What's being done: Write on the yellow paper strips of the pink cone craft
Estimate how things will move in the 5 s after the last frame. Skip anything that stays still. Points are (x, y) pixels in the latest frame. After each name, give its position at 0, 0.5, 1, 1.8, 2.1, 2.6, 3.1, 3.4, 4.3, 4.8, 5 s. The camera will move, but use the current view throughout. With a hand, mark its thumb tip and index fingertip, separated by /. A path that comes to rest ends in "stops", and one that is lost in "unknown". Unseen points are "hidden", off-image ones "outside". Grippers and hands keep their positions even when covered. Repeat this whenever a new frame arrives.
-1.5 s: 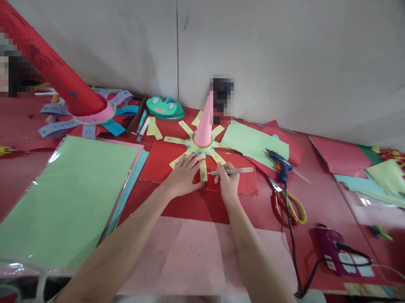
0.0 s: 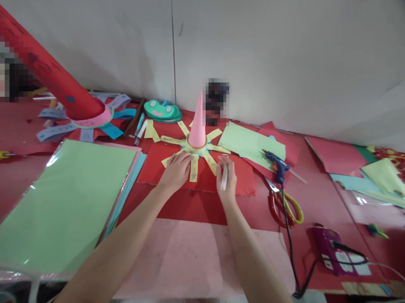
white translucent pen: (225, 175) (222, 176) (223, 178) (222, 180) (224, 181) (224, 181) (235, 176) stops
left hand: (187, 163)/(195, 159) (197, 170)/(202, 165) (199, 170)/(202, 166) (199, 170)/(203, 161) (199, 170)/(202, 162) (200, 170)/(200, 154) (199, 173)/(203, 157) (199, 174)/(206, 162) (196, 170)/(201, 161) (196, 170)/(201, 159) (196, 169)/(200, 157)
right hand: (218, 165)/(220, 158) (218, 164)/(218, 160) (218, 164)/(218, 161) (210, 168)/(213, 162) (211, 170)/(213, 164) (211, 172)/(214, 164) (231, 165)/(231, 159) (230, 165)/(231, 159) (233, 167)/(235, 160) stops

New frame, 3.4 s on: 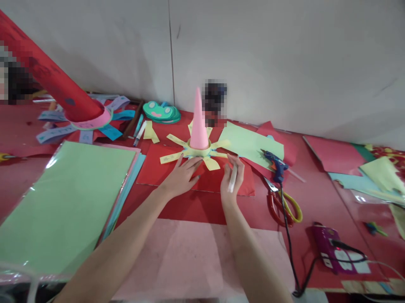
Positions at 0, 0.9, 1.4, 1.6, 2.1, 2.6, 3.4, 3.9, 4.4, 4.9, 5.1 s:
white translucent pen: (233, 176) (235, 176) (235, 176) (234, 176) (217, 180) stops
left hand: (198, 174)/(205, 162) (195, 170)/(200, 161) (195, 170)/(200, 159) (195, 169)/(198, 158) (181, 157)/(188, 151) (183, 157)/(190, 154) (194, 165)/(200, 161) (196, 170)/(202, 163) (195, 167)/(201, 158) (194, 167)/(200, 166) (196, 170)/(199, 168)
right hand: (229, 165)/(230, 158) (231, 167)/(233, 160) (230, 168)/(235, 159) (229, 168)/(233, 159) (210, 166)/(208, 166) stops

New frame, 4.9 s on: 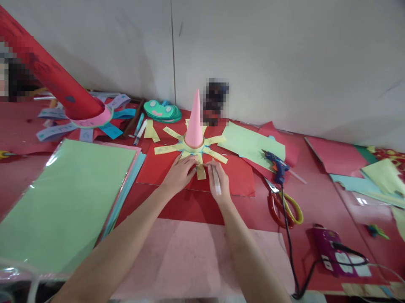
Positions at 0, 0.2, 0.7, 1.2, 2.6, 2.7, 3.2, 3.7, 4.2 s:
left hand: (195, 167)/(200, 166) (196, 170)/(199, 168) (197, 174)/(199, 166) (194, 168)/(199, 158) (196, 175)/(200, 162) (196, 175)/(200, 162) (190, 161)/(195, 157) (173, 149)/(178, 148) (194, 166)/(203, 161)

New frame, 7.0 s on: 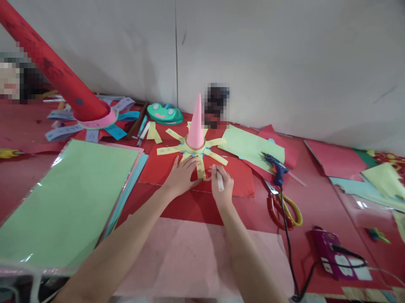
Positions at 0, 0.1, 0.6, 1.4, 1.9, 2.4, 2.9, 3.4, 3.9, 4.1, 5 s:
white translucent pen: (220, 180) (218, 181) (229, 176) (227, 171) stops
right hand: (213, 167)/(209, 171) (212, 168)/(208, 170) (219, 165)/(215, 168) (216, 162)/(216, 171) (214, 163)/(214, 171) (208, 164)/(214, 174) (206, 165)/(212, 176) (206, 166)/(211, 177) (211, 164)/(216, 176) stops

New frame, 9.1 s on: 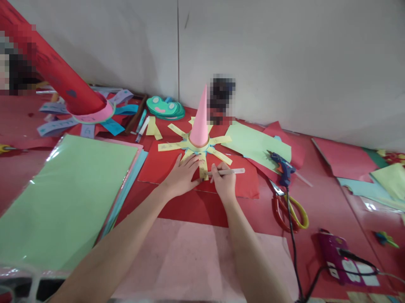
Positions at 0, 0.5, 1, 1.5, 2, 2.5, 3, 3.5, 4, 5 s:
white translucent pen: (227, 172) (228, 172) (227, 171) (227, 171) (226, 172) (227, 172) (227, 170) (226, 171) (226, 172) (240, 174)
right hand: (213, 164)/(217, 175) (214, 164)/(218, 175) (211, 165)/(217, 176) (211, 164)/(216, 176) (211, 163)/(215, 175) (213, 165)/(219, 176) (213, 165)/(218, 175) (210, 164)/(216, 176) (210, 164)/(215, 175) (238, 160)/(234, 159)

